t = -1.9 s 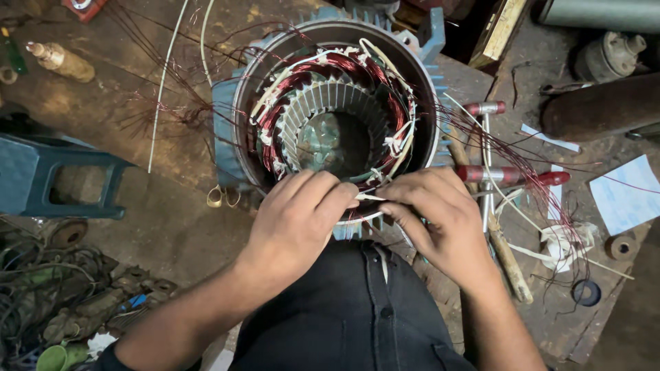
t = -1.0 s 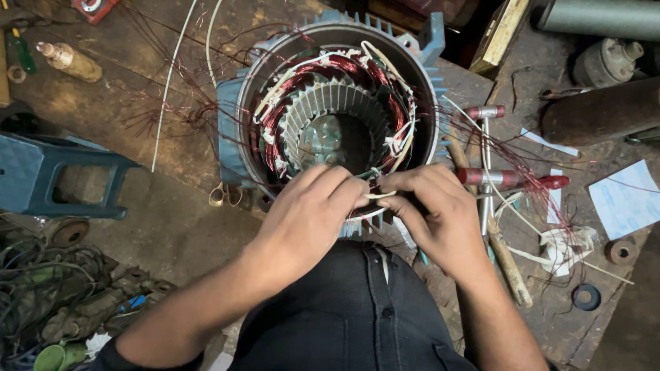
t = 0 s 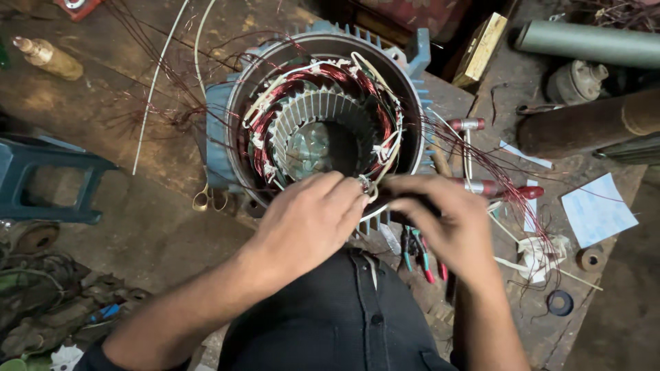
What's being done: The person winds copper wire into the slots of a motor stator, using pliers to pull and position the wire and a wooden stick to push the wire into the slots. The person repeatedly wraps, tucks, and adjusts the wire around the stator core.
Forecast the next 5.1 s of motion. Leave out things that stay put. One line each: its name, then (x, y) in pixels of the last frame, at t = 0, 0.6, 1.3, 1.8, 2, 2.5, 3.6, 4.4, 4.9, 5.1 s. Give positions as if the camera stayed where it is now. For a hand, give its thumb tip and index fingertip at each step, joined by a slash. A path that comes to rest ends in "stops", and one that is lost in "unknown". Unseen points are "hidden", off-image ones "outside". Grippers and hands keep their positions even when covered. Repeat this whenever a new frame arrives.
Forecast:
white sleeved wire lead: (373, 193) (368, 197) (330, 190) (343, 189) (345, 187) (328, 186) (353, 184) (329, 178) stops
left hand: (361, 204)/(349, 204) (345, 217)/(341, 209) (272, 203)/(299, 183) (295, 207)/(315, 191) (296, 206)/(315, 188) (265, 195)/(295, 177) (313, 207)/(329, 187) (285, 179)/(284, 156) (269, 184)/(287, 176) (273, 183)/(284, 179)
right hand: (399, 203)/(399, 185) (421, 208)/(421, 198) (377, 196)/(366, 184) (410, 203)/(368, 172) (414, 186)/(374, 170) (399, 182)/(360, 178) (416, 180)/(376, 170) (388, 166)/(367, 158) (400, 173)/(362, 167) (394, 179)/(366, 167)

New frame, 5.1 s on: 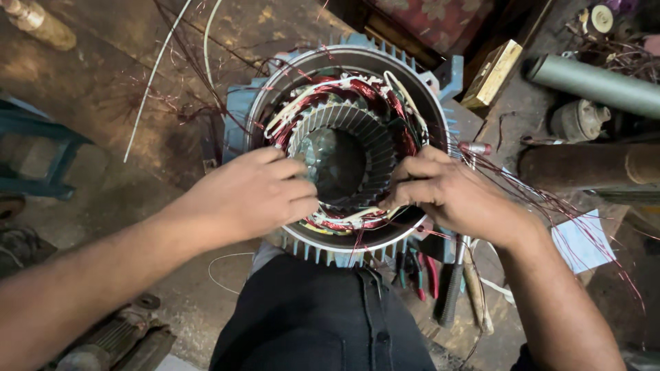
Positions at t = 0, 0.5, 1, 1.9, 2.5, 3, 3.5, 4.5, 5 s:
blue motor stator with copper windings: (346, 148) (346, 148) (346, 143) (343, 145) (333, 159) (333, 161) (338, 156) stops
white sleeved wire lead: (349, 216) (354, 216) (349, 220) (307, 218) stops
long copper wire strands: hidden hidden hidden hidden outside (314, 77) (153, 194) (236, 163) (242, 205)
left hand: (290, 212)/(300, 208) (343, 256)/(327, 205) (325, 244)/(321, 204) (238, 210)/(250, 189) (279, 282)/(298, 275) (343, 119)/(349, 154) (282, 179)/(310, 185) (286, 209)/(282, 202) (286, 227)/(283, 219)
right hand: (413, 220)/(387, 206) (393, 215)/(382, 205) (489, 253)/(460, 222) (401, 287)/(390, 262) (302, 349)/(308, 335) (363, 244)/(435, 234) (431, 148)/(433, 134) (336, 297)/(343, 269) (279, 277)/(300, 228)

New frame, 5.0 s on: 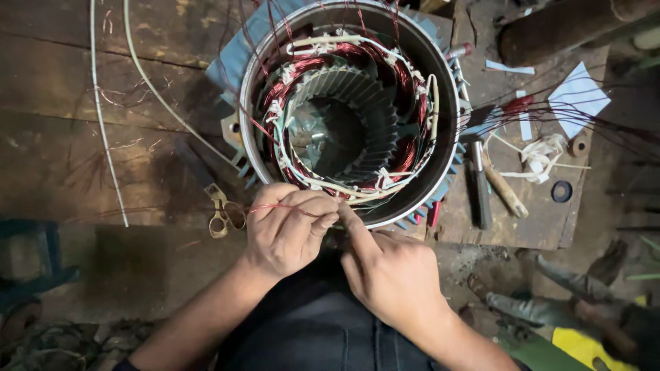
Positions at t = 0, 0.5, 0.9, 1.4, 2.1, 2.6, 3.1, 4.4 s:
long copper wire strands: (289, 208) (288, 221) (285, 259) (273, 235) (289, 291) (281, 255) (285, 270) (267, 256)
left hand: (337, 208)/(330, 203) (332, 214)/(328, 211) (340, 227)/(335, 221) (332, 213)/(346, 186) (348, 198)/(342, 194) (320, 200)/(338, 174) (334, 235)/(344, 219) (330, 229)/(331, 216)
right hand: (345, 255)/(344, 202) (388, 241)/(385, 201) (389, 223)/(388, 198) (395, 216)/(395, 192) (394, 220)/(390, 201) (382, 239)/(377, 215) (366, 242)/(358, 200) (409, 231)/(412, 201)

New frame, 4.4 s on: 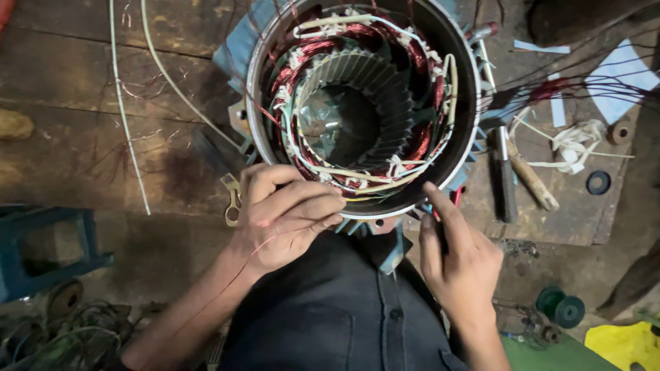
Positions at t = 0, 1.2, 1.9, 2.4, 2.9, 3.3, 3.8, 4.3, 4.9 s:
long copper wire strands: (273, 239) (344, 247) (354, 248) (339, 297) (291, 275) (305, 274) (299, 279) (295, 269) (287, 198)
left hand: (340, 214)/(340, 200) (339, 320)/(346, 299) (347, 310)/(359, 299) (350, 282)/(360, 260) (362, 245)/(356, 216) (366, 232)/(357, 209) (365, 225)/(358, 208) (365, 215)/(358, 204) (361, 186)/(353, 185)
right hand: (424, 218)/(427, 186) (370, 238)/(361, 206) (365, 249)/(356, 225) (365, 255)/(360, 227) (375, 236)/(371, 190) (379, 232)/(372, 186) (407, 203)/(412, 162) (435, 200)/(430, 170) (433, 189)/(426, 165)

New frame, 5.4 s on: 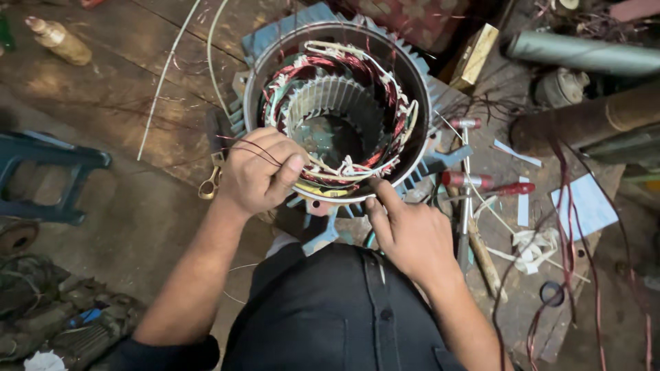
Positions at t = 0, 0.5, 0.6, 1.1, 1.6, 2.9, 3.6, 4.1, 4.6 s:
long copper wire strands: (258, 149) (260, 152) (255, 160) (249, 170) (248, 172) (259, 157) (258, 159) (258, 150) (228, 148)
long copper wire strands: (557, 149) (557, 149) (557, 149) (557, 149) (557, 149) (557, 149) (557, 149) (538, 156) (519, 250)
left hand: (302, 153)/(300, 160) (303, 157)/(302, 155) (305, 167)/(306, 159) (304, 172)/(302, 169) (304, 171)/(304, 165) (314, 164)/(308, 158) (309, 156)/(306, 160) (309, 153)/(307, 157) (295, 154)/(298, 154)
right hand: (372, 203)/(374, 181) (376, 203)/(375, 178) (376, 203)/(375, 179) (377, 203)/(375, 180) (384, 199)/(389, 163) (353, 215)/(346, 182) (384, 195)/(383, 169) (409, 145)/(420, 131) (481, 187)/(457, 193)

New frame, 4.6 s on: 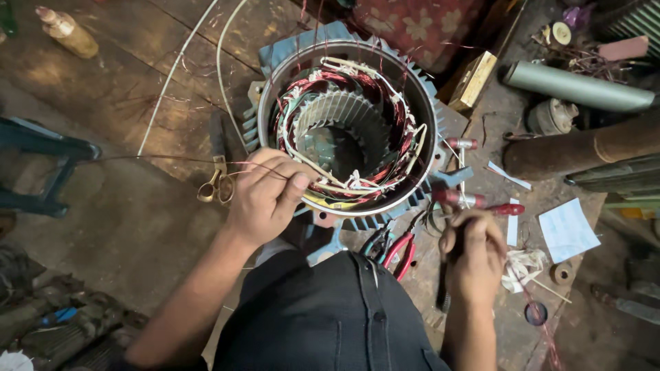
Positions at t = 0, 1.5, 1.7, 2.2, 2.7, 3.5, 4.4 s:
long copper wire strands: (242, 163) (257, 156) stops
long copper wire strands: (516, 278) (512, 235) (518, 259) (467, 284) (479, 303) (445, 211) (370, 214)
left hand: (309, 174)/(311, 173) (381, 185)/(380, 178) (384, 185)/(377, 179) (383, 176)/(380, 168) (385, 181)/(387, 174) (401, 180)/(385, 168) (383, 172)/(382, 163)
right hand: (483, 216)/(458, 219) (407, 204)/(409, 180) (402, 200)/(404, 179) (400, 195)/(396, 174) (408, 192)/(400, 178) (405, 197)/(409, 185) (378, 198)/(386, 192)

